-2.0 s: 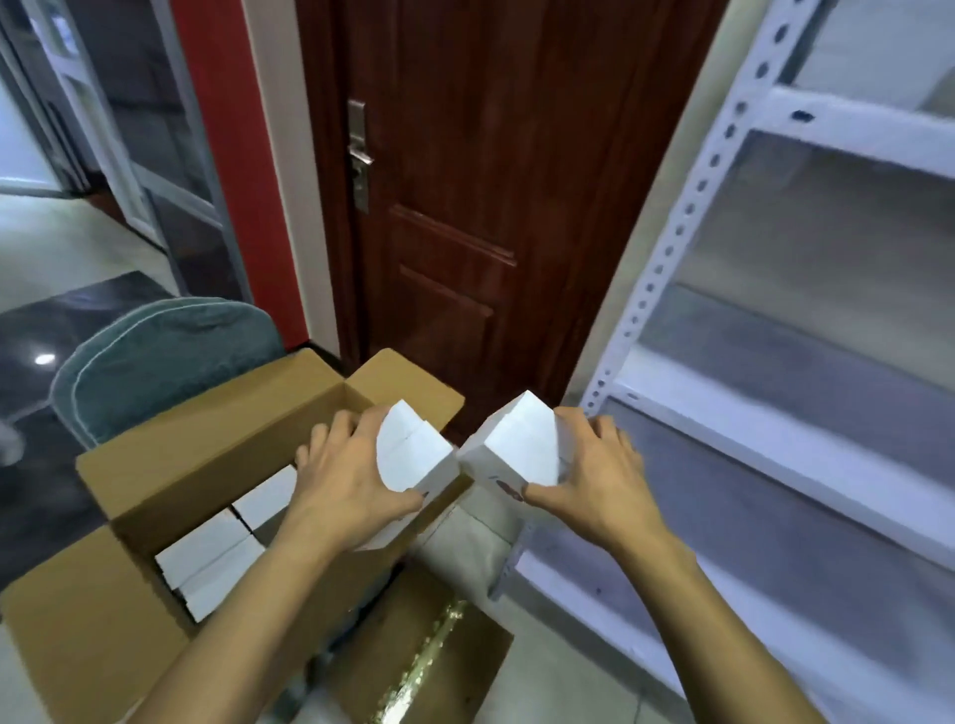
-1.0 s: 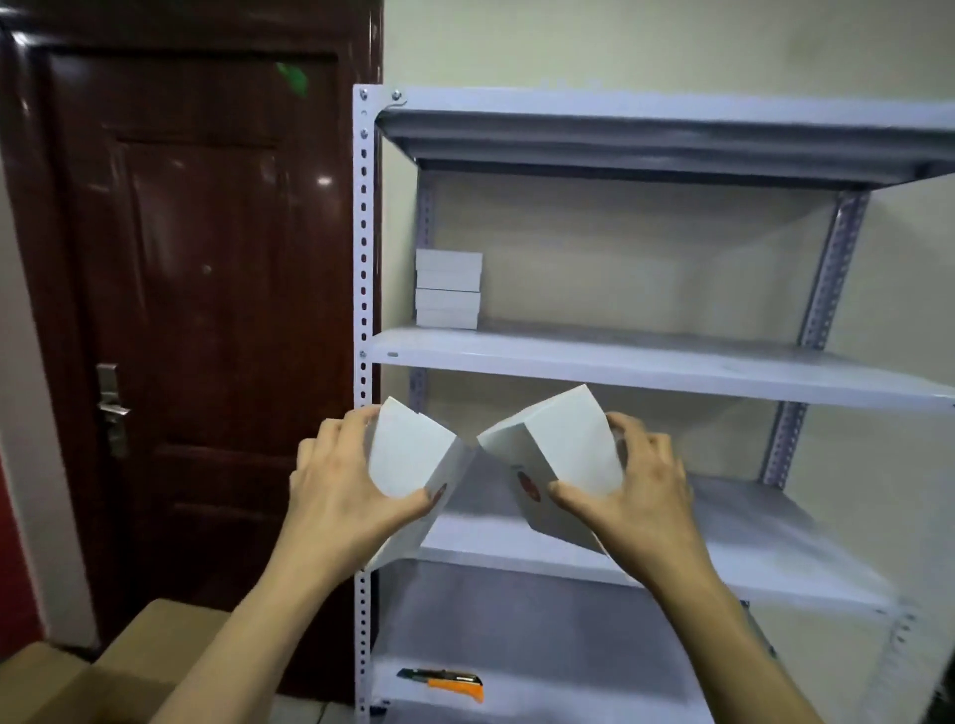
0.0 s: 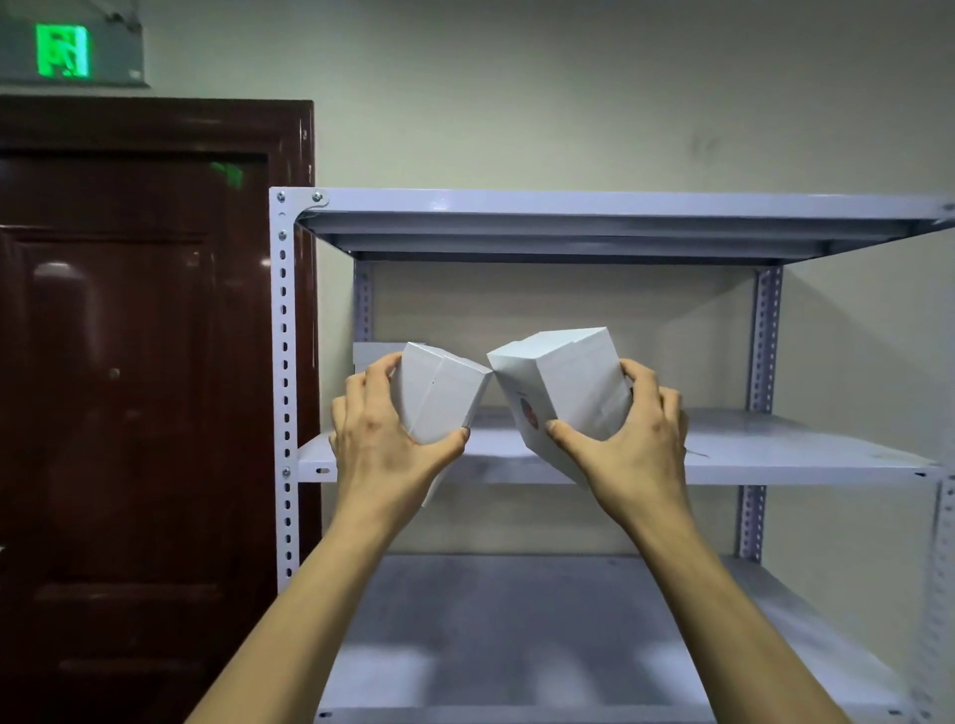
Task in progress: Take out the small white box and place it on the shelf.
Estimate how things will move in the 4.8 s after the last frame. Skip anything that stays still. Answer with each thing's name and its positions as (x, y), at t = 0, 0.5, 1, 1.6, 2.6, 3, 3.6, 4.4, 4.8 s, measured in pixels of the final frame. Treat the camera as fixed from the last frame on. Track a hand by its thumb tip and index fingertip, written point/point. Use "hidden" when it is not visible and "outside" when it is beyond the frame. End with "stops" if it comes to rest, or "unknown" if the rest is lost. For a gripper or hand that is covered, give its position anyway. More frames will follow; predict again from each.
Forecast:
small white box: (440, 400) (448, 395) (446, 407) (459, 413) (426, 405) (429, 428) (435, 436) (445, 436) (478, 429)
small white box: (560, 396) (552, 404) (535, 408) (524, 408) (480, 346) (460, 361) (441, 377) (449, 377) (480, 375)
left hand: (466, 429)/(405, 359) (471, 409)/(419, 359) (475, 414)/(417, 350) (471, 389)/(468, 355) (404, 371)/(400, 357) (394, 412)/(393, 392) (389, 392)/(393, 387) (399, 399)/(401, 399) (431, 398)/(432, 398)
right hand: (550, 423)/(613, 362) (540, 419)/(596, 382) (515, 418)/(587, 373) (523, 395)/(551, 356) (488, 314)/(525, 313) (481, 320)/(504, 327) (476, 363)/(482, 386) (492, 401)/(498, 393) (521, 399)/(520, 391)

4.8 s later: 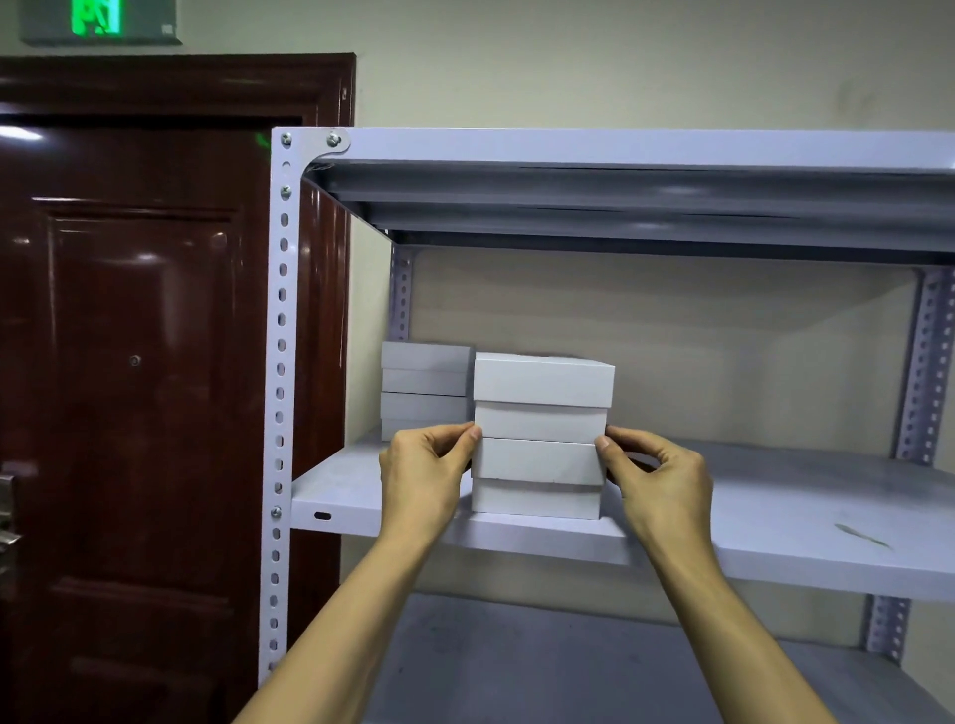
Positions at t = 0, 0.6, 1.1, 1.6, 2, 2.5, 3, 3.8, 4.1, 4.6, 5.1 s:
small white box: (539, 478) (516, 451) (509, 436) (510, 429) (509, 428) (494, 426) (494, 426) (494, 426) (494, 426) hidden hidden
small white box: (543, 399) (517, 385) (513, 379) (512, 375) (509, 374) (507, 377) (507, 377) (507, 377) hidden hidden hidden
left hand: (473, 428)/(475, 427) (463, 411)/(466, 409) (461, 412)/(466, 406) (477, 424)/(483, 407) (485, 430)/(488, 405) (482, 427)/(490, 412) (429, 465)/(439, 450) outside/(184, 694) outside outside outside
right hand: (602, 438)/(602, 427) (572, 423)/(568, 421) (561, 411)/(560, 411) (558, 419)/(550, 416) (538, 420)/(540, 399) (526, 426)/(522, 399) (476, 454)/(465, 426) (206, 686)/(192, 641) outside outside outside

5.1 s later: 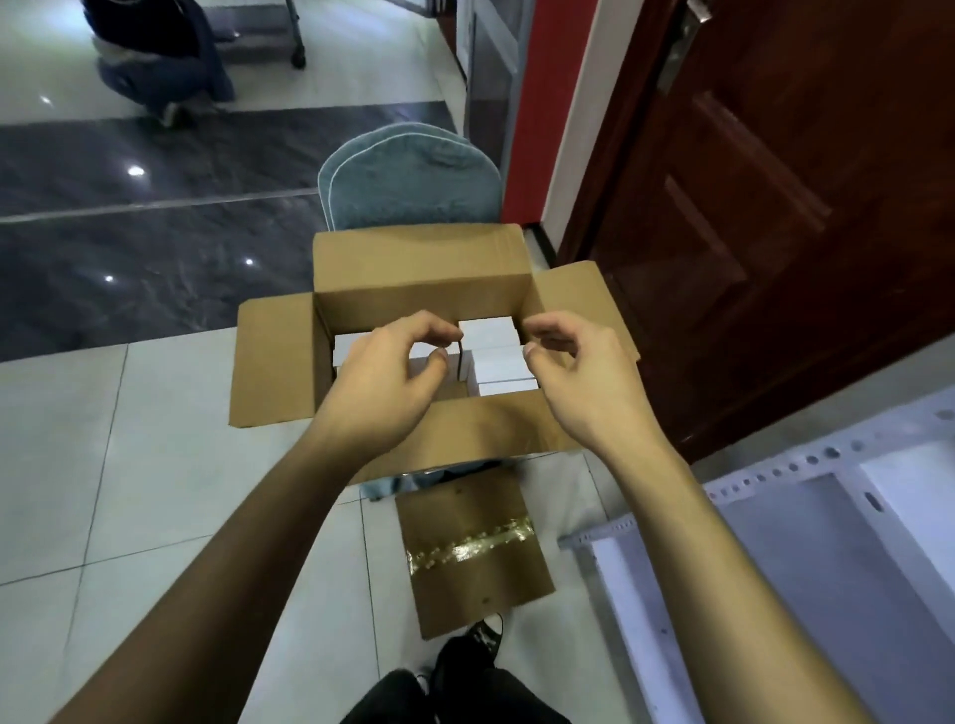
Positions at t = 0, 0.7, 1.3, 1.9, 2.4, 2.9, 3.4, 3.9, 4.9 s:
small white box: hidden (367, 378) (367, 378) (367, 378) (372, 379) (374, 390) (372, 396) (371, 401) (396, 330)
small white box: (503, 364) (503, 364) (503, 364) (503, 364) (491, 366) (492, 368) (492, 372) (487, 371) (493, 319)
left hand: (439, 346)/(461, 331) (392, 371)/(405, 361) (382, 370)/(391, 362) (383, 388)/(381, 365) (384, 405)/(388, 373) (382, 412)/(392, 377) (384, 414)/(391, 378) (386, 418)/(394, 378) (410, 360)/(395, 296)
right hand: (532, 341)/(524, 321) (474, 371)/(465, 361) (476, 370)/(473, 366) (494, 364)/(496, 351) (481, 383)/(486, 357) (479, 392)/(472, 358) (480, 395)/(474, 356) (475, 386)/(474, 350) (490, 331)/(518, 285)

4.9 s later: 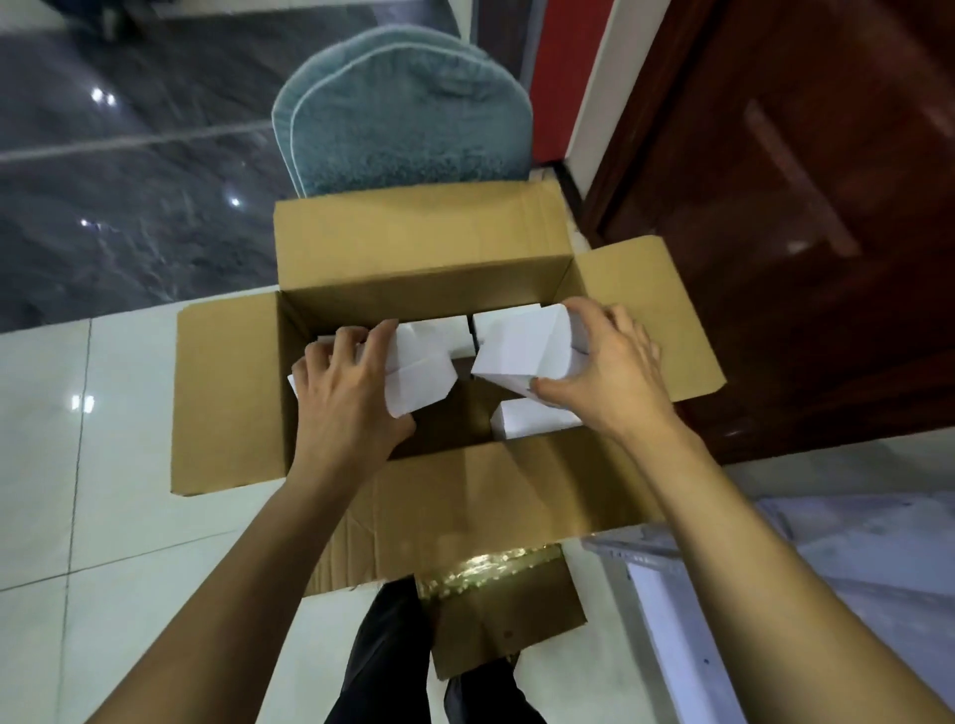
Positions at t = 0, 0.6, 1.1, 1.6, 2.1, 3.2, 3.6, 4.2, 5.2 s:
small white box: (391, 373) (476, 380) (577, 465) hidden hidden hidden hidden hidden hidden
small white box: (530, 351) (657, 415) (893, 671) hidden hidden hidden hidden hidden hidden
left hand: (412, 420)/(387, 328) (494, 443)/(430, 303) (594, 570)/(550, 363) unknown
right hand: (530, 379)/(569, 305) (649, 437)/(750, 349) (896, 633)/outside unknown

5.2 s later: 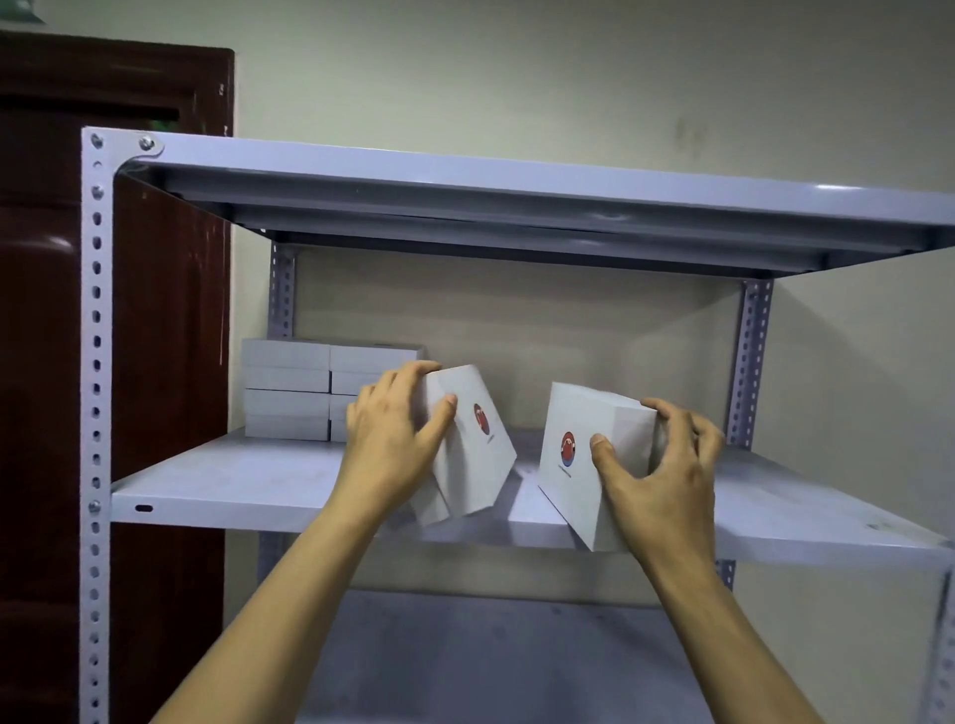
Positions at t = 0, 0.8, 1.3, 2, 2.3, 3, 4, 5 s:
small white box: (463, 443) (460, 468) (445, 488) (445, 488) (439, 486) (449, 468) (455, 440) (457, 426)
small white box: (594, 460) (579, 370) (509, 371) (483, 407) (479, 406) (480, 400) (461, 388) (462, 379)
left hand: (444, 394)/(436, 370) (426, 435)/(425, 421) (453, 408)/(459, 396) (403, 417)/(403, 411) (396, 438)/(399, 435) (402, 427)/(406, 428) (427, 439)/(436, 429) (432, 446)/(439, 433)
right hand: (599, 441)/(643, 405) (569, 330)/(622, 302) (543, 315)/(582, 332) (524, 430)/(536, 416) (520, 444)/(525, 450) (520, 441)/(518, 439) (507, 431)/(497, 442) (490, 439)/(500, 406)

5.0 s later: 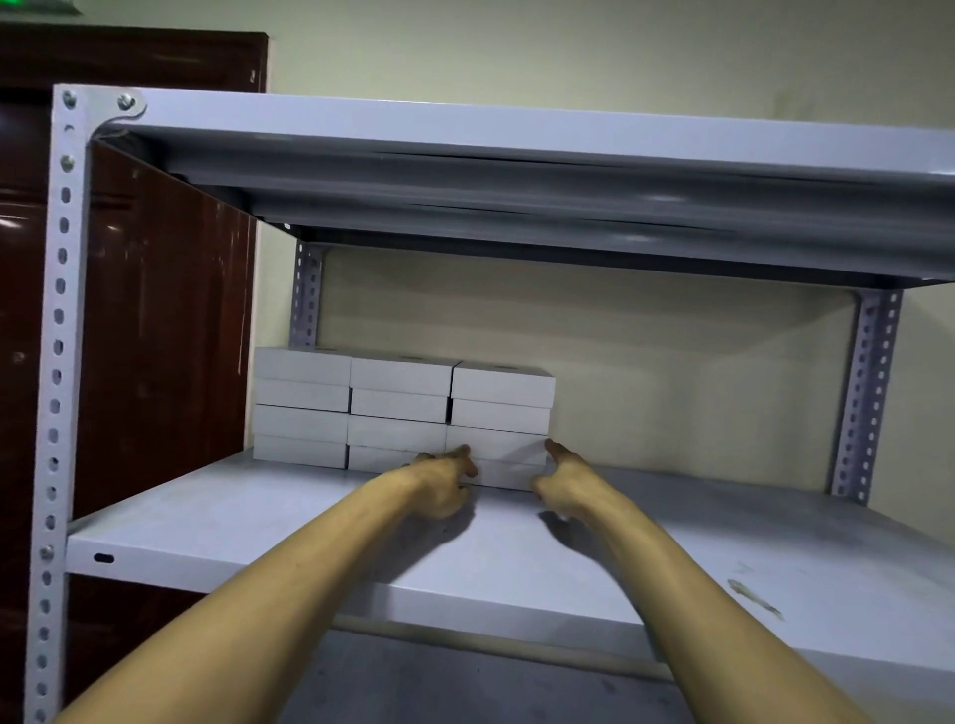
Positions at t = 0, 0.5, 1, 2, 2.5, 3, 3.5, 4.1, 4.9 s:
left hand: (466, 484)/(475, 466) (445, 473)/(462, 462) (454, 503)/(471, 487) outside outside unknown
right hand: (539, 480)/(550, 437) (525, 475)/(528, 429) (519, 500)/(512, 458) outside/(400, 723) outside outside unknown

